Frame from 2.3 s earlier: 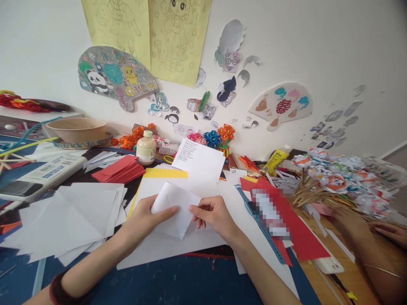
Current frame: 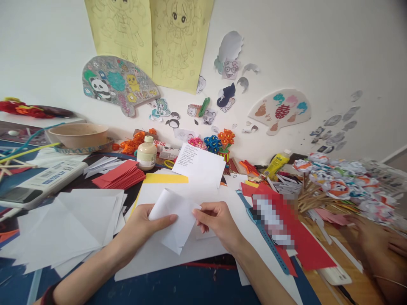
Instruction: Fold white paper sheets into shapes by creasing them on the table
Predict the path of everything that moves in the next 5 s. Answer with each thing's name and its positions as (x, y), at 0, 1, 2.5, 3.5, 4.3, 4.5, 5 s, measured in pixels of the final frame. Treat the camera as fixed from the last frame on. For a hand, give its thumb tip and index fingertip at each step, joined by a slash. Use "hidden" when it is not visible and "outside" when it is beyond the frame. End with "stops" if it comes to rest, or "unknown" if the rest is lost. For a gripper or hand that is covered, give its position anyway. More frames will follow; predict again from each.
left hand: (180, 218)/(180, 220) (182, 212)/(182, 211) (180, 209)/(172, 185) (176, 215)/(170, 222) (174, 214)/(169, 215) (172, 213)/(171, 192) (176, 231)/(191, 229)
right hand: (194, 210)/(197, 225) (194, 209)/(199, 225) (194, 210)/(197, 224) (190, 211)/(195, 221) stops

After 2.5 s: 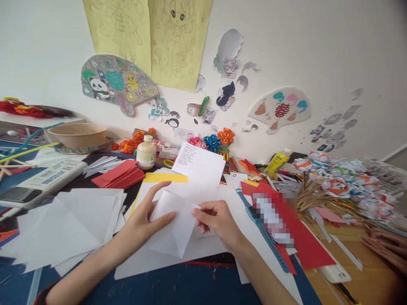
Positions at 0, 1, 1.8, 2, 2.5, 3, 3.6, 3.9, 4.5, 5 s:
left hand: (179, 208)/(171, 184) (176, 214)/(170, 221) (174, 214)/(169, 214) (171, 212)/(170, 191) (175, 230)/(191, 228) (174, 238)/(191, 239) (173, 238)/(191, 240) (173, 231)/(186, 218) (174, 222)/(173, 201) (171, 222)/(171, 205)
right hand: (194, 209)/(197, 223) (190, 211)/(195, 220) (190, 213)/(193, 216) (190, 214)/(192, 215) (190, 214)/(194, 218) (190, 214)/(194, 217) (188, 215)/(183, 219) (189, 214)/(184, 219) (192, 216)/(187, 223) (188, 215)/(184, 217)

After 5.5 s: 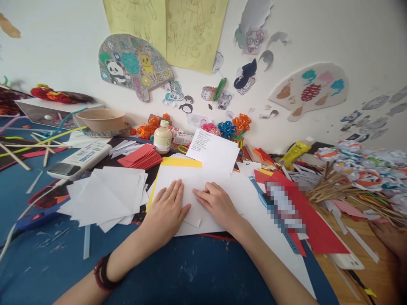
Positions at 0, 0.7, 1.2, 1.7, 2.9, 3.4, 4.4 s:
folded white paper sheet: (190, 205) (191, 205) (190, 204) (187, 202) (198, 206) (193, 208) (210, 221)
left hand: (190, 205)/(186, 185) (191, 208)/(186, 186) (181, 194)/(188, 182) (176, 217)/(178, 199) (197, 218)/(195, 191) (182, 197)/(179, 196) (211, 190)/(209, 196)
right hand: (199, 196)/(193, 191) (203, 195)/(191, 193) (205, 196)/(190, 189) (205, 196)/(190, 191) (198, 221)/(192, 188) (199, 223)/(194, 187) (213, 189)/(214, 198)

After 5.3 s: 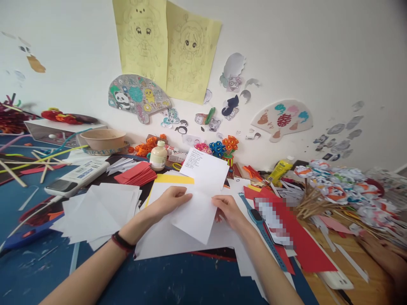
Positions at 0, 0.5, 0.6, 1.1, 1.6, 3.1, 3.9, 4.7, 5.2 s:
folded white paper sheet: (196, 213) (194, 243) (193, 242) (185, 215) (196, 214) (214, 216) (192, 242) (183, 204) (184, 206)
left hand: (196, 195)/(180, 201) (201, 208)/(188, 215) (202, 208)/(189, 214) (188, 188)/(181, 197) (192, 192)/(187, 199) (188, 190)/(184, 203) (200, 206)/(194, 216) (179, 180)/(174, 189) unknown
right hand: (211, 200)/(213, 210) (201, 209)/(201, 216) (202, 210)/(203, 218) (211, 210)/(213, 217) (211, 196)/(207, 203) (222, 190)/(223, 200) (202, 215)/(204, 220) (205, 209)/(199, 211) (203, 217)/(195, 204)

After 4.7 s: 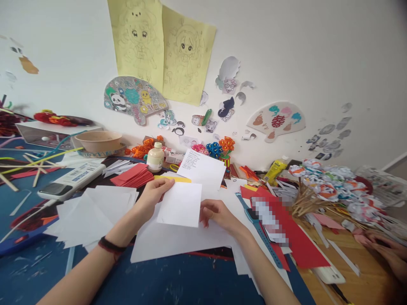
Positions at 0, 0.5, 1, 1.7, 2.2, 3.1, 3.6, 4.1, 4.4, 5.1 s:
folded white paper sheet: (181, 204) (181, 207) (182, 208) (191, 210) (204, 203) (198, 210) (196, 208) (191, 197) (193, 231) (194, 250)
right hand: (202, 209)/(196, 211) (200, 217)/(192, 204) (202, 216)/(193, 203) (206, 205)/(200, 198) (210, 197)/(205, 195) (205, 197)/(202, 204) (203, 206)/(197, 202) (216, 192)/(210, 199) (211, 195)/(202, 203) (197, 216)/(197, 219)

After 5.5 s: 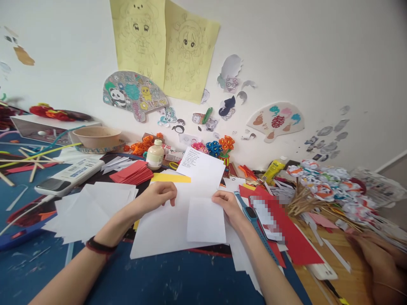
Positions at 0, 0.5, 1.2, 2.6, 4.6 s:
folded white paper sheet: (206, 219) (183, 237) (193, 245) (189, 214) (193, 219)
left hand: (179, 195)/(176, 202) (189, 202)/(182, 211) (194, 209)/(192, 217) (186, 190)/(185, 198) (188, 193)/(187, 202)
right hand: (211, 200)/(212, 203) (200, 216)/(201, 219) (202, 216)/(203, 222) (208, 210)/(196, 209) (212, 198)/(207, 210)

